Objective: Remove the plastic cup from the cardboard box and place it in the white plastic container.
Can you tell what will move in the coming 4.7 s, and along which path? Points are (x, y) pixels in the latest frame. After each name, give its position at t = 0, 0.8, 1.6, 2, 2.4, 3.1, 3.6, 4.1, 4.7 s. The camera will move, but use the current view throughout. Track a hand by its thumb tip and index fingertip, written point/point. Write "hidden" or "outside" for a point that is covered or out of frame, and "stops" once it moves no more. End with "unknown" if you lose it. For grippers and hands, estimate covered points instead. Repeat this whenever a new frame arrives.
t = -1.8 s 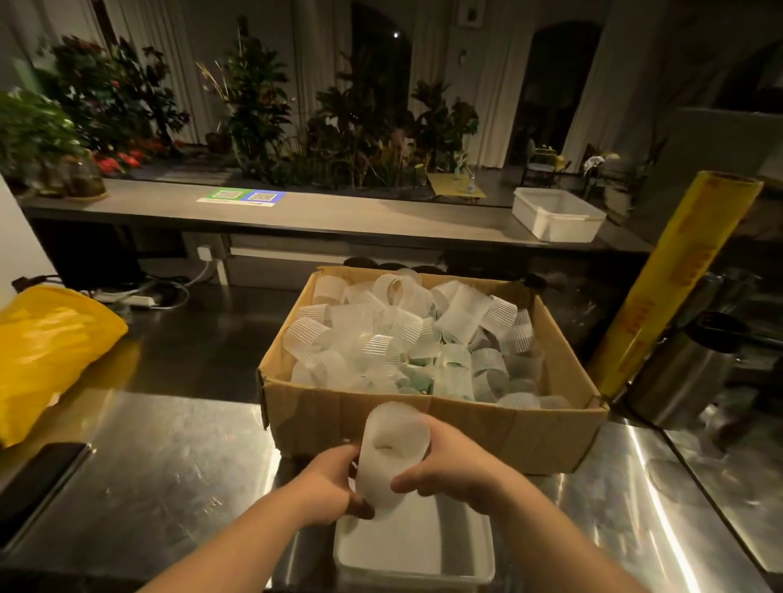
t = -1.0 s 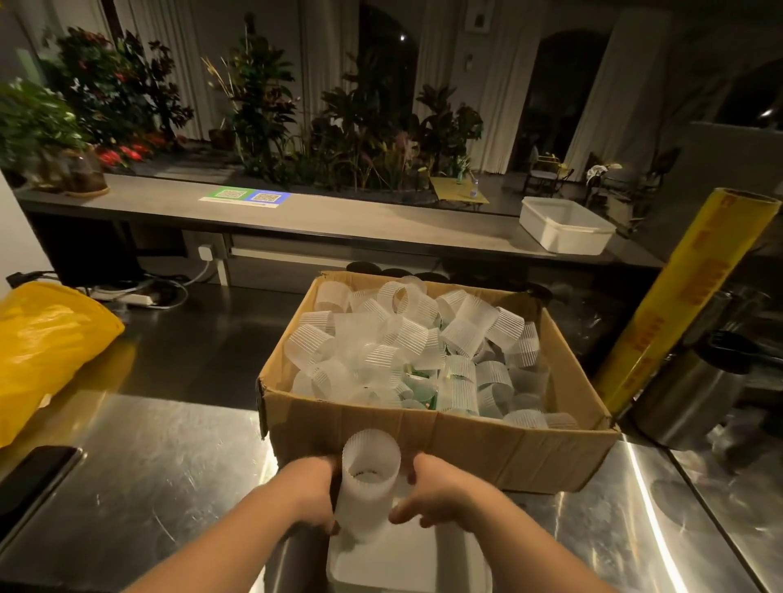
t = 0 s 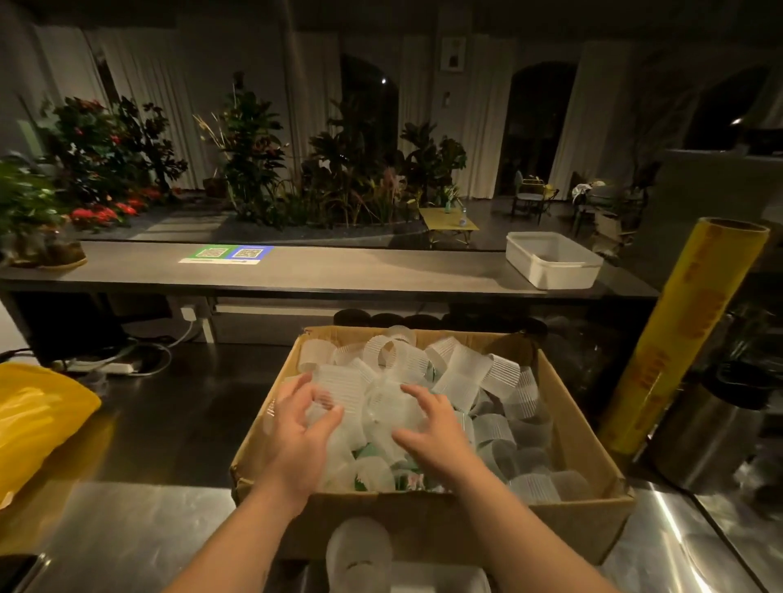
tall stack of clear plastic cups: (339, 394) (382, 421) (330, 414) (336, 418) (356, 423) (359, 425) (358, 429) (369, 423) (360, 422)
clear ribbed plastic cup: (394, 410) (431, 404) hidden hidden hidden hidden hidden hidden hidden
clear ribbed plastic cup: hidden hidden hidden (397, 365) (386, 395) hidden hidden hidden hidden
clear ribbed plastic cup: hidden hidden hidden hidden hidden (434, 407) (399, 409) (390, 405) hidden
left hand: (341, 400)/(339, 408) (388, 411)/(386, 396) (318, 398)/(325, 390) (338, 396)/(333, 391) (362, 403)/(349, 395) (369, 407)/(352, 399) (379, 412)/(355, 400) (387, 411)/(363, 404) (371, 404)/(344, 398)
right hand: (389, 429)/(396, 385) (425, 403)/(437, 369) (364, 408)/(353, 370) (396, 381)/(404, 392) (381, 396)/(387, 359) (444, 404)/(443, 412) (407, 412)/(410, 426) (384, 410)/(380, 417) (398, 404)/(396, 409)

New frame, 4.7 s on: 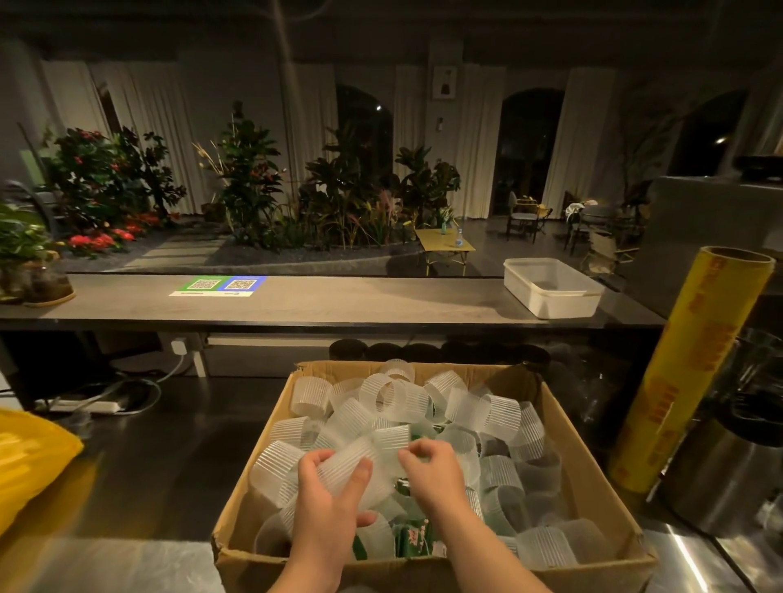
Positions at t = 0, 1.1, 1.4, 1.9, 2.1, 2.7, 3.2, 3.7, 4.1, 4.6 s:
tall stack of clear plastic cups: (355, 474) (376, 487) (377, 482) (433, 477) (428, 472) (426, 467) (443, 473) (438, 476) (433, 470) (436, 467)
clear ribbed plastic cup: (459, 452) (450, 442) (442, 488) (458, 464) hidden hidden hidden hidden hidden hidden
clear ribbed plastic cup: hidden hidden (473, 419) (473, 419) (472, 417) (480, 428) (470, 460) hidden hidden hidden
clear ribbed plastic cup: (502, 417) (502, 417) (502, 417) (502, 417) (502, 417) (502, 417) (502, 417) (505, 425) (495, 412) (476, 441)
left hand: (367, 454)/(338, 447) (387, 469)/(365, 461) (387, 466)/(365, 458) (440, 455)/(426, 457) (434, 452)/(416, 454) (431, 449)/(410, 445) (440, 457)/(422, 453) (443, 463)/(421, 457) (436, 454)/(415, 450) (430, 450)/(413, 452)
right hand: (396, 449)/(393, 455) (442, 458)/(453, 445) (423, 505)/(439, 449) (448, 487)/(442, 423) (469, 419)/(468, 403) (480, 426)/(482, 431) (463, 437)/(453, 422) (504, 414)/(534, 417) (480, 420)/(513, 401) (474, 457)/(479, 439)

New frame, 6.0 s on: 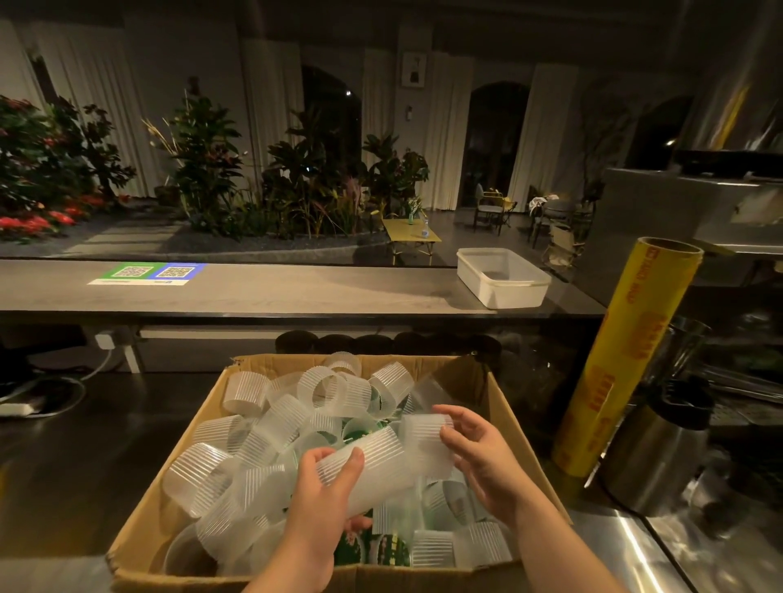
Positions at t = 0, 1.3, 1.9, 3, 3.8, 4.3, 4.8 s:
tall stack of clear plastic cups: (366, 470) (371, 470) (369, 464) (365, 465) (375, 472) (373, 472) (385, 475)
clear ribbed plastic cup: hidden (456, 452) (405, 446) hidden hidden hidden hidden
clear ribbed plastic cup: hidden hidden hidden (483, 539) (482, 549) (448, 467) (433, 470)
left hand: (360, 449)/(344, 450) (362, 451)/(345, 448) (350, 444)/(336, 446) (334, 440)/(333, 448) (352, 445)/(343, 449) (350, 444)/(344, 450) (356, 447)/(352, 452)
right hand: (430, 431)/(430, 413) (458, 437)/(457, 445) (424, 430)/(417, 431) (426, 433)/(413, 431) (447, 537)/(458, 513) (431, 483)/(436, 427) (438, 415)/(412, 415)

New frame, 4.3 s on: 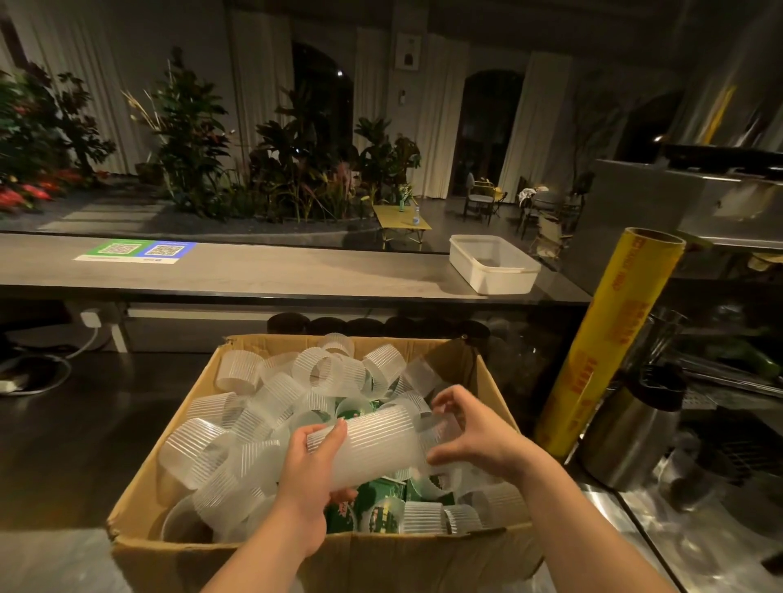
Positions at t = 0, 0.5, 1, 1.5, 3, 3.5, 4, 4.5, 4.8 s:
clear ribbed plastic cup: hidden (431, 486) (429, 475) (437, 410) hidden hidden hidden hidden hidden
clear ribbed plastic cup: hidden hidden hidden hidden (432, 407) (412, 421) hidden hidden hidden
clear ribbed plastic cup: hidden hidden hidden hidden hidden hidden (455, 399) (423, 401) hidden
left hand: (345, 419)/(339, 426) (351, 423)/(347, 427) (333, 415)/(327, 423) (333, 417)/(327, 426) (327, 419)/(321, 431) (334, 420)/(334, 433) stops
right hand: (423, 456)/(428, 405) (431, 393)/(405, 393) (410, 465)/(421, 445) (455, 398)/(444, 408) (445, 402)/(438, 395) (406, 422)/(397, 434) (449, 404)/(450, 403) (422, 405)/(420, 374) (433, 404)/(428, 398)

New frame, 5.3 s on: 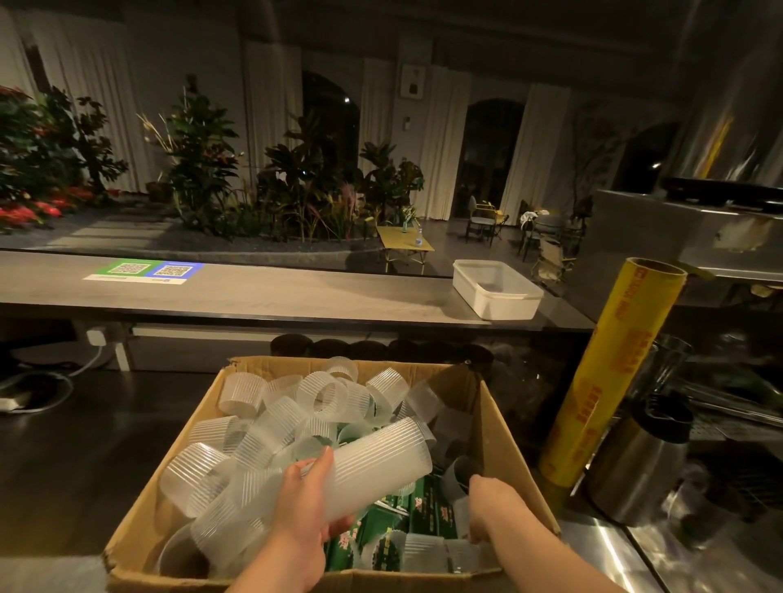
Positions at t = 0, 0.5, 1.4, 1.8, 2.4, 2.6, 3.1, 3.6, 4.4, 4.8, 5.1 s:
clear ribbed plastic cup: (465, 515) (455, 492) (441, 444) (423, 432) hidden hidden hidden hidden hidden hidden hidden
clear ribbed plastic cup: (423, 554) (423, 554) (423, 554) (423, 554) (424, 551) (422, 530) (439, 416) (413, 431) hidden hidden hidden
clear ribbed plastic cup: hidden hidden hidden hidden (401, 556) (401, 556) (401, 556) (401, 556) (454, 420) (447, 436) (432, 446)
right hand: (469, 530)/(469, 490) (453, 494)/(450, 488) (434, 440)/(436, 414) (425, 431)/(419, 442) (424, 557)/(412, 521) (425, 546)/(404, 499) (437, 420)/(444, 421) (438, 427)/(424, 426) (452, 428)/(444, 433) (437, 450)/(423, 451) (423, 449)/(413, 458)

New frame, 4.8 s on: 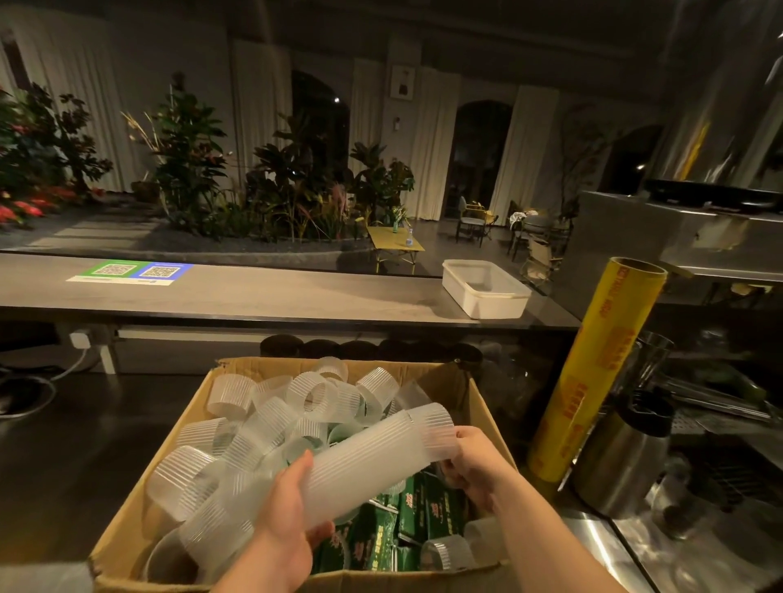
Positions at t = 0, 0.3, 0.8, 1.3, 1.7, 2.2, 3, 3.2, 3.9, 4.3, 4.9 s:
tall stack of clear plastic cups: (362, 466) (367, 469) (363, 465) (360, 461) (373, 469) (365, 465) (379, 469) (381, 474) (365, 473) outside outside
clear ribbed plastic cup: (433, 432) (419, 442) hidden hidden hidden hidden hidden hidden hidden hidden hidden
clear ribbed plastic cup: (447, 554) (447, 554) (445, 547) (452, 442) (434, 440) hidden hidden hidden hidden hidden hidden
clear ribbed plastic cup: (486, 539) (486, 539) (486, 539) (486, 539) (486, 539) (469, 551) (446, 443) (444, 448) hidden hidden hidden
left hand: (319, 448)/(325, 464) (322, 447)/(326, 460) (319, 451)/(325, 467) (315, 449)/(318, 465) (318, 447)/(330, 458) (316, 450)/(322, 462) (320, 446)/(327, 461) (323, 448)/(332, 458) (300, 491)/(327, 485) (314, 592)/(339, 581) outside
right hand: (427, 448)/(414, 450) (413, 447)/(403, 457) (442, 555)/(431, 549) (453, 428)/(452, 412) (419, 416)/(408, 395) (480, 559)/(464, 543) (441, 390)/(420, 405) (436, 389)/(412, 392) (380, 475)/(386, 407) outside/(391, 490) outside

